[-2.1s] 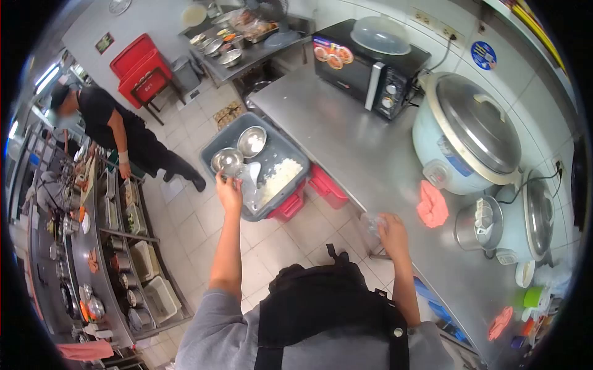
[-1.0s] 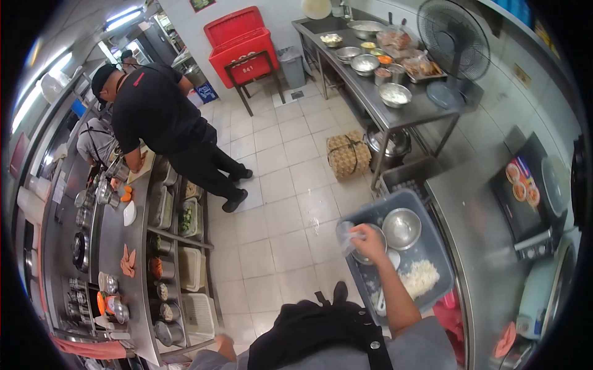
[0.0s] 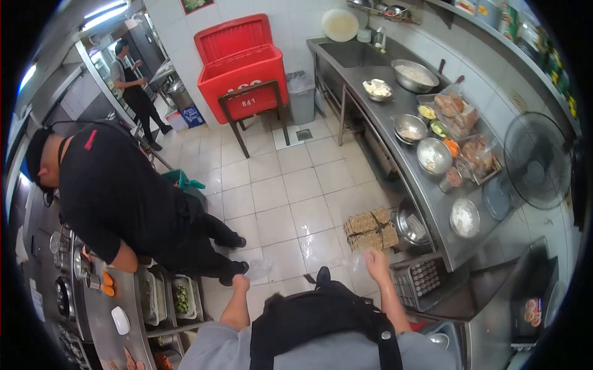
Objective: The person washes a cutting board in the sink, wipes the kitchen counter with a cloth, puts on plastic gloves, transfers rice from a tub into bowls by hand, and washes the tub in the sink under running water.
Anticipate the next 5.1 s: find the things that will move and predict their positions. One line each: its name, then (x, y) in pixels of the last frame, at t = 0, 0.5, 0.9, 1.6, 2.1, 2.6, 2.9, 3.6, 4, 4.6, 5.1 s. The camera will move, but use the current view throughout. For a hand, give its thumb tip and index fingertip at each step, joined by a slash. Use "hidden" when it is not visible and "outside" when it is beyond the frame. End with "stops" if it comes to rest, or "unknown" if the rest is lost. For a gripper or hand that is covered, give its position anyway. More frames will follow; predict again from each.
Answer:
crumpled clear plastic: (357, 262) (305, 148) (332, 141) (296, 54) hidden hidden hidden hidden hidden hidden hidden
left hand: (247, 277)/(244, 278) (244, 262)/(241, 268) (249, 161)/(249, 169) (266, 167)/(265, 167) (258, 158)/(251, 157) (271, 228)/(255, 227) (291, 294)/(285, 307) outside outside unknown
right hand: (369, 258)/(366, 255) (312, 148)/(311, 147) (338, 141)/(343, 139) (298, 59)/(305, 54) (266, 137)/(270, 140) (259, 208)/(264, 214) (276, 293)/(267, 292) outside outside unknown

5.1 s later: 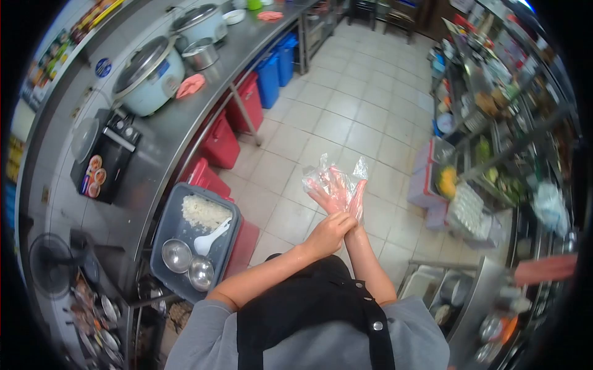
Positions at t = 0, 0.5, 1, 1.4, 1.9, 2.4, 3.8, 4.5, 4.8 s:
left hand: (345, 230)/(352, 225) (312, 187)/(313, 186) (234, 183)/(233, 176) (189, 192)/(191, 194) (204, 244)/(206, 247) (224, 273)/(228, 275) (197, 275)/(200, 276) (208, 231)/(213, 231) (220, 233)/(223, 239)
right hand: (367, 180)/(332, 169) (310, 126)/(271, 122) (244, 117)/(210, 118) (196, 142)/(176, 159) (188, 216)/(186, 214) (221, 221)/(201, 226) (168, 243)/(162, 243) (208, 217)/(200, 220) (168, 237)/(163, 237)

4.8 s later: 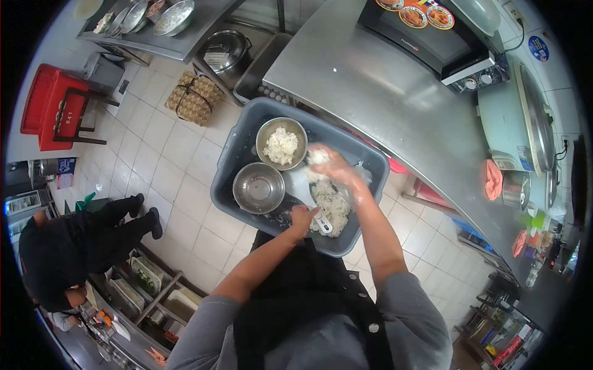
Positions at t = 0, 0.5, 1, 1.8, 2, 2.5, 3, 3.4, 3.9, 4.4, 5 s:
white rice paddle: (304, 193) (309, 197) (352, 124) (386, 59) stops
left hand: (315, 209)/(306, 208) (318, 199)/(317, 199) (338, 160)/(336, 143) (229, 177)/(233, 172) (218, 204)/(223, 199) (230, 200)/(234, 196) (235, 203)/(239, 198) (236, 203)/(239, 198) (237, 202)/(240, 198) (242, 198)/(245, 194) (305, 199)/(304, 193)
right hand: (314, 170)/(311, 148) (324, 162)/(324, 151) (327, 215)/(320, 206) (277, 139)/(280, 124) (276, 136)/(278, 136) (309, 148)/(307, 150) (328, 166)/(328, 168) (328, 167)/(328, 168) (315, 221)/(313, 214) (318, 202)/(315, 205) (320, 195)/(311, 196)

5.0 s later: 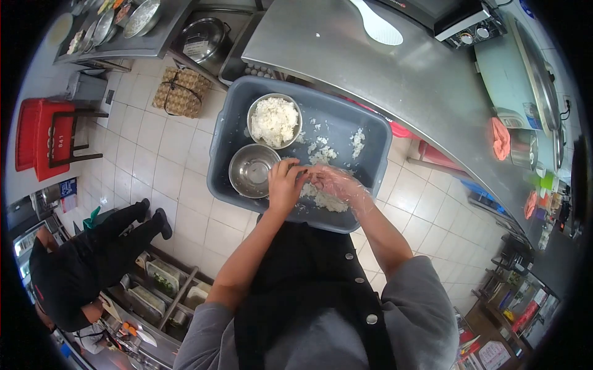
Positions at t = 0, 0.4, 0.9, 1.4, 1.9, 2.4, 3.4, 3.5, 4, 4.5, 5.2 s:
steel bowl: (274, 120) (274, 120) (274, 120) (274, 120) (274, 120) (274, 120) (351, 57) stops
steel bowl: (255, 170) (255, 170) (255, 170) (256, 171) (255, 173) (221, 171) (195, 167) (198, 167) (195, 177) (192, 179) (247, 160)
left hand: (304, 176)/(303, 169) (246, 148)/(243, 144) (206, 152)/(204, 156) (240, 172)/(232, 158) (231, 176)/(226, 171) (206, 190)/(202, 192) (193, 193)/(194, 195) (195, 194)/(196, 196) (192, 199)/(192, 200) (190, 199)/(188, 196) (230, 180)/(228, 184)
right hand: (321, 170)/(311, 172) (318, 160)/(308, 162) (318, 201)/(314, 188) (311, 172)/(300, 159) (277, 113)/(271, 107) (331, 194)/(332, 192) (372, 82)/(372, 68) (372, 89)/(372, 77) (276, 158)/(278, 156) (238, 145)/(237, 139) (337, 210)/(327, 200)

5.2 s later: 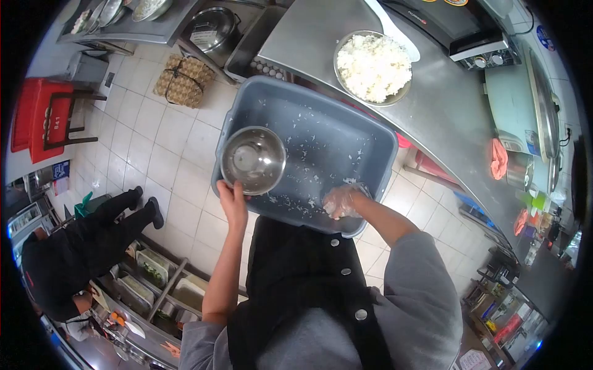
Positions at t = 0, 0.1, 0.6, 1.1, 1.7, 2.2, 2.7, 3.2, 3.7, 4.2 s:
steel bowl: (253, 160) (261, 163) (298, 170) (263, 167) (221, 174) (231, 175) (251, 179) (293, 142) (303, 24) (305, 19)
left hand: (236, 181)/(233, 184) (246, 181)/(243, 185) (278, 179)/(272, 180) (245, 185)/(244, 184) (212, 199)/(210, 197) (219, 198)/(216, 199) (235, 200)/(233, 196) (265, 167)/(263, 166) (287, 39)/(269, 34) (216, 162)/(204, 158)
right hand: (338, 215)/(328, 205) (338, 218)/(326, 209) (316, 191)/(307, 171) (312, 126)/(308, 117) (266, 143)/(265, 140) (349, 182)/(344, 178) (324, 217)/(321, 214) (333, 175)/(327, 162) (368, 209)/(378, 202) (367, 206)/(370, 197)

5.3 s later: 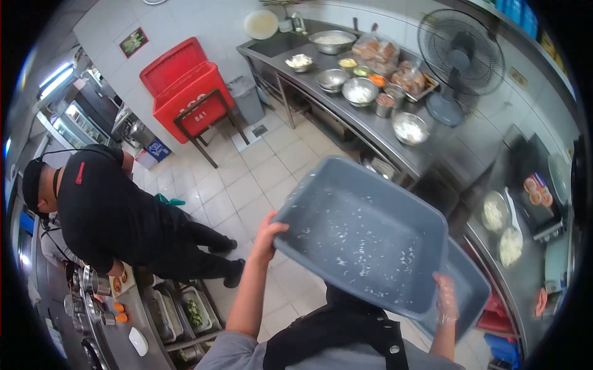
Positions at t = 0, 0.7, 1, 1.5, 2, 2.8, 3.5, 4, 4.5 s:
gray plastic tub: (363, 237) (227, 151) (228, 112) (225, 76) (252, 42) (284, 52) (287, 59) stops
left hand: (286, 224)/(286, 214) (165, 161)/(163, 156) (174, 104)/(172, 102) (189, 62)/(187, 61) (222, 25)/(223, 23) (262, 38)/(262, 35) (266, 48)/(266, 46) stops
right hand: (441, 275)/(439, 276) (272, 114)/(271, 121) (267, 90)/(267, 96) (255, 53)/(259, 57) (271, 40)/(276, 45) (280, 22)/(282, 22) (293, 26)/(294, 26) (284, 24)/(286, 24) (278, 13)/(282, 13)

